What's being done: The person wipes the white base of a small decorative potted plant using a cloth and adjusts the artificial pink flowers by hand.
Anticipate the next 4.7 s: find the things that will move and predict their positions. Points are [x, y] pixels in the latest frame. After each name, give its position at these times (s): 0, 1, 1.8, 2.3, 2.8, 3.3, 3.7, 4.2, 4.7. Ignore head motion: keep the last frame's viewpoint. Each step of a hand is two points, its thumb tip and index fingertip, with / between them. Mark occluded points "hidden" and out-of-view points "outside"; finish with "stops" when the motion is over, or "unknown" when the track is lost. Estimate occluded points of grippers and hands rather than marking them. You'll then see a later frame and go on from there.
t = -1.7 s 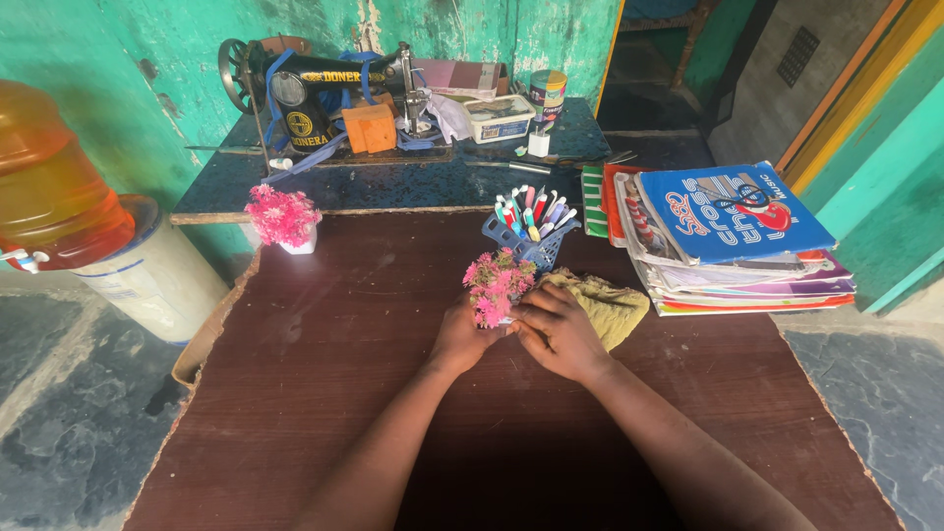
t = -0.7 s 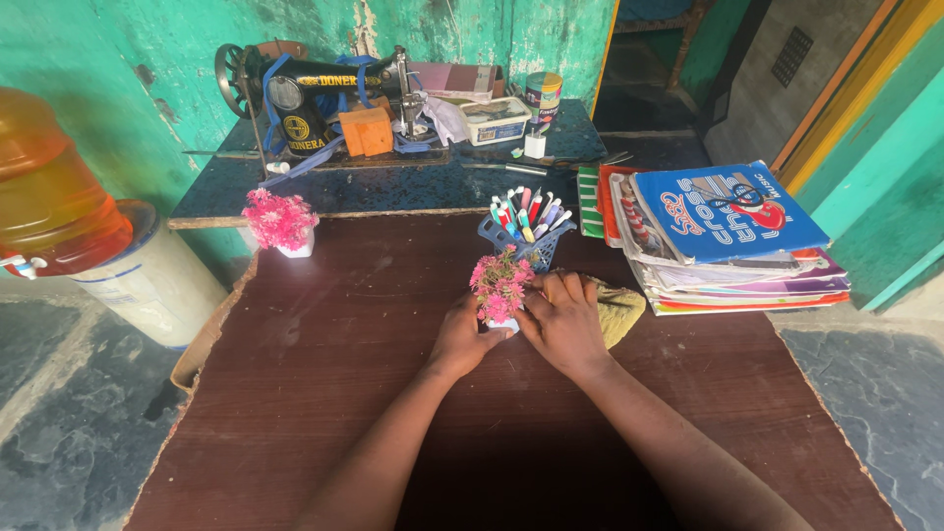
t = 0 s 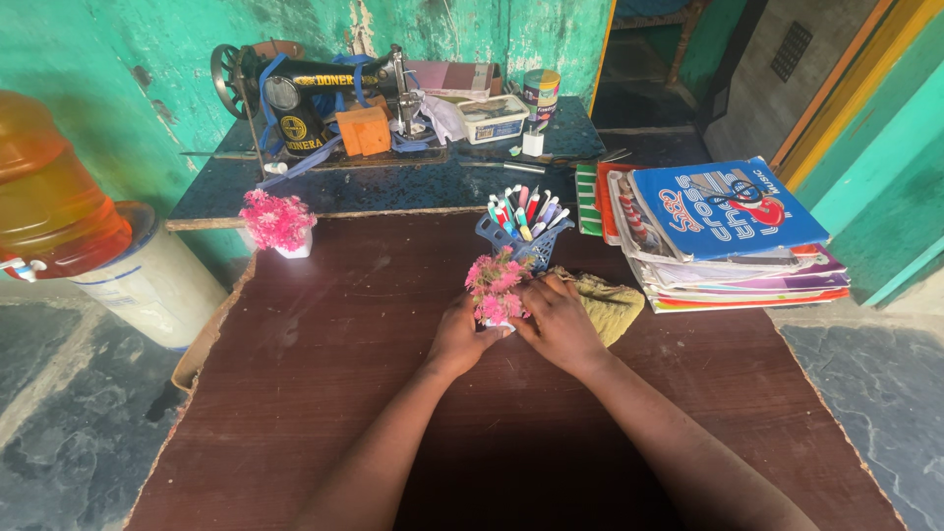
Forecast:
left hand: [508, 331]/[493, 295] [494, 334]/[491, 306] [503, 330]/[470, 263] [498, 327]/[469, 267] [487, 330]/[479, 281] [493, 315]/[465, 266] [482, 310]/[464, 269] [474, 292]/[471, 272] [497, 318]/[475, 272]
right hand: [512, 321]/[517, 292] [529, 308]/[524, 278] [510, 317]/[514, 294] [515, 312]/[520, 301] [518, 317]/[514, 277] [514, 314]/[515, 299] [521, 303]/[524, 293] [513, 306]/[517, 291] [497, 334]/[503, 275]

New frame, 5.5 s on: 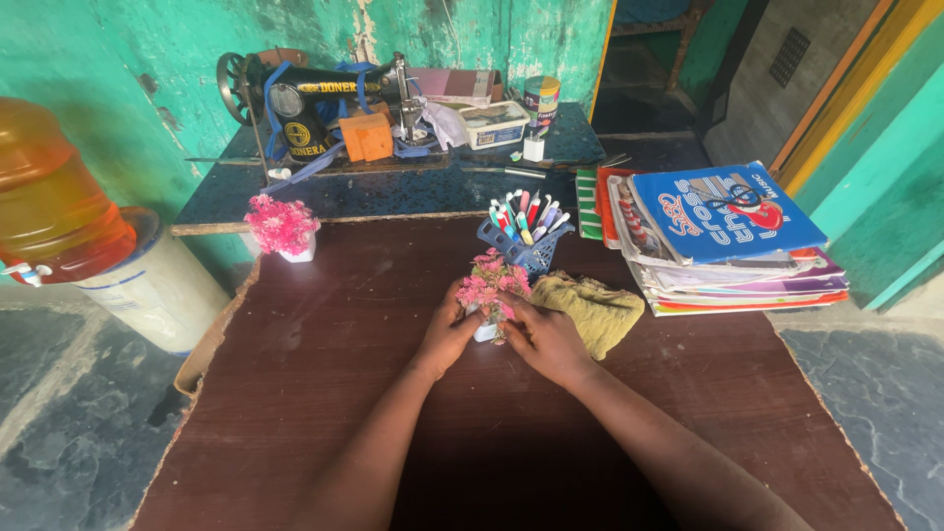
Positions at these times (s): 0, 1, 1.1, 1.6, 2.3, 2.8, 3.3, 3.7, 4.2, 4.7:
small white pot with pink artificial flowers: [491, 295] [505, 305] stops
left hand: [487, 309]/[479, 278] [505, 337]/[490, 284] [504, 336]/[492, 286] [505, 333]/[492, 288] [502, 331]/[496, 289] [520, 345]/[476, 260] [490, 317]/[487, 300] [482, 317]/[480, 298] [512, 328]/[498, 281] [481, 305]/[479, 288]
right hand: [504, 329]/[502, 295] [510, 329]/[507, 307] [507, 329]/[511, 306] [500, 323]/[516, 328] [512, 324]/[501, 279] [522, 311]/[526, 287] [528, 296]/[531, 277] [545, 275]/[543, 261] [518, 315]/[520, 282] [527, 302]/[533, 295]

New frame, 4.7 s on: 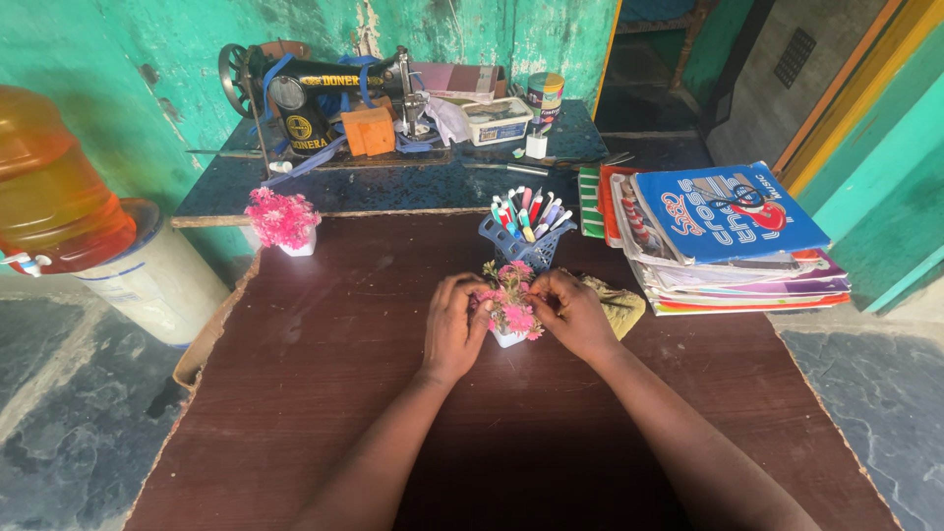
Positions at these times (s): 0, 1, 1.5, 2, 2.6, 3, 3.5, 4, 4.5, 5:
left hand: [485, 303]/[483, 287] [487, 306]/[489, 295] [490, 309]/[492, 275] [494, 309]/[488, 281] [495, 314]/[506, 294] [492, 314]/[496, 303] [499, 310]/[489, 302] [508, 319]/[517, 293] [504, 315]/[505, 303] [504, 314]/[503, 308]
right hand: [531, 301]/[537, 294] [536, 297]/[534, 281] [543, 308]/[523, 287] [539, 313]/[520, 265] [536, 305]/[541, 243] [533, 307]/[517, 278] [521, 311]/[522, 308] [528, 295]/[525, 262] [521, 306]/[524, 290] [516, 316]/[506, 276]

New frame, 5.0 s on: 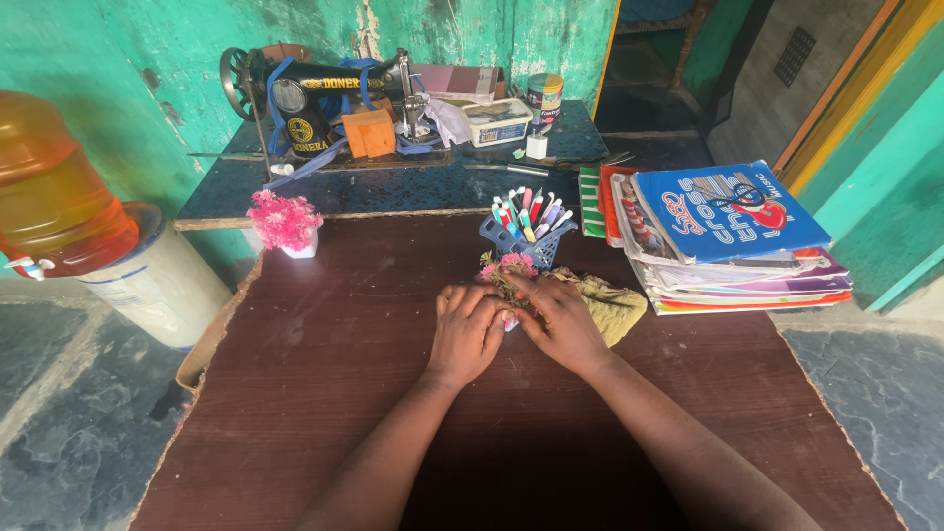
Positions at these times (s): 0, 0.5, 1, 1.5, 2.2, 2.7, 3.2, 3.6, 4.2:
left hand: [505, 314]/[504, 308] [505, 317]/[508, 305] [506, 317]/[509, 281] [507, 318]/[509, 297] [505, 315]/[503, 290] [504, 314]/[507, 293] [505, 309]/[505, 300] [503, 306]/[503, 296] [505, 312]/[511, 296]
right hand: [517, 316]/[507, 276] [523, 306]/[530, 291] [522, 305]/[525, 292] [519, 311]/[523, 301] [538, 291]/[531, 280] [518, 309]/[522, 298] [517, 304]/[521, 300] [520, 303]/[516, 297] [521, 303]/[524, 300]

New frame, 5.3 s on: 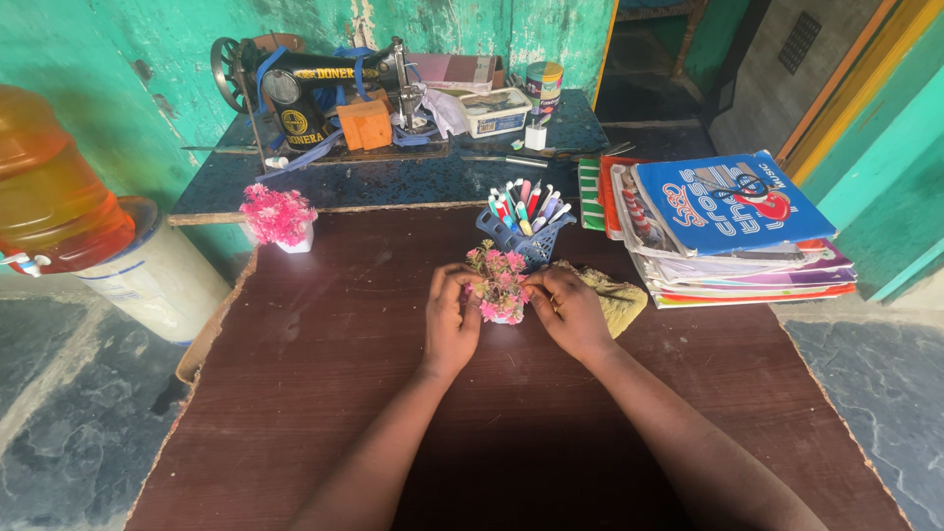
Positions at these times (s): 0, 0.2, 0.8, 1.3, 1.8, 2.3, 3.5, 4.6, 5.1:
left hand: [476, 291]/[479, 279] [470, 296]/[471, 280] [495, 306]/[494, 287] [493, 303]/[495, 269] [495, 305]/[492, 286] [502, 303]/[496, 277] [493, 315]/[506, 284] [488, 308]/[491, 296] [492, 310]/[497, 300]
right hand: [531, 291]/[528, 283] [535, 285]/[537, 282] [512, 309]/[519, 285] [510, 312]/[515, 301] [513, 309]/[520, 296] [511, 309]/[518, 295] [512, 324]/[509, 307] [519, 302]/[522, 293] [527, 312]/[518, 295]

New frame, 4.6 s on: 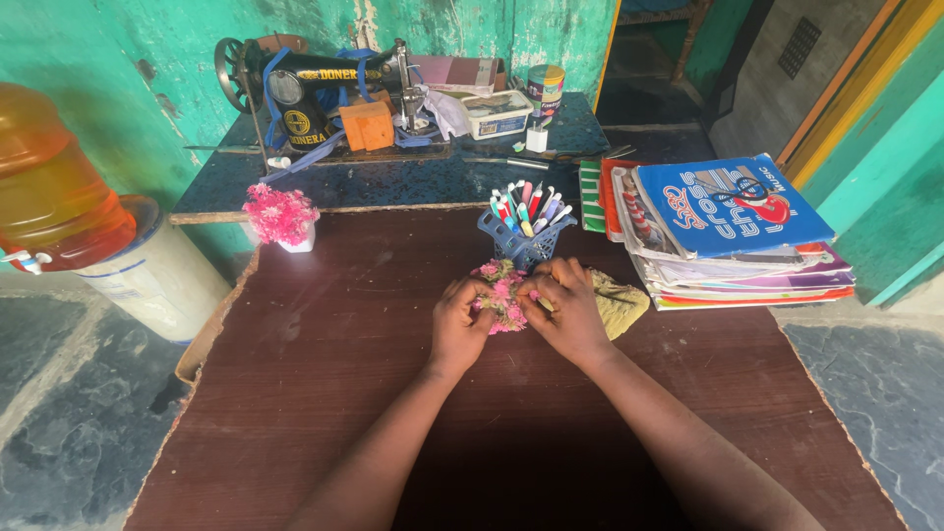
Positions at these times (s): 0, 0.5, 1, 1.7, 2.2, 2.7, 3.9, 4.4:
left hand: [488, 309]/[491, 297] [492, 311]/[497, 301] [494, 305]/[494, 296] [503, 317]/[508, 292] [499, 313]/[497, 283] [497, 313]/[503, 278] [497, 294]/[465, 251] [521, 327]/[490, 257]
right hand: [520, 304]/[523, 294] [528, 313]/[519, 297] [526, 292]/[528, 287] [530, 303]/[516, 274] [519, 298]/[520, 292] [514, 308]/[525, 261] [530, 298]/[536, 293] [540, 285]/[544, 279]

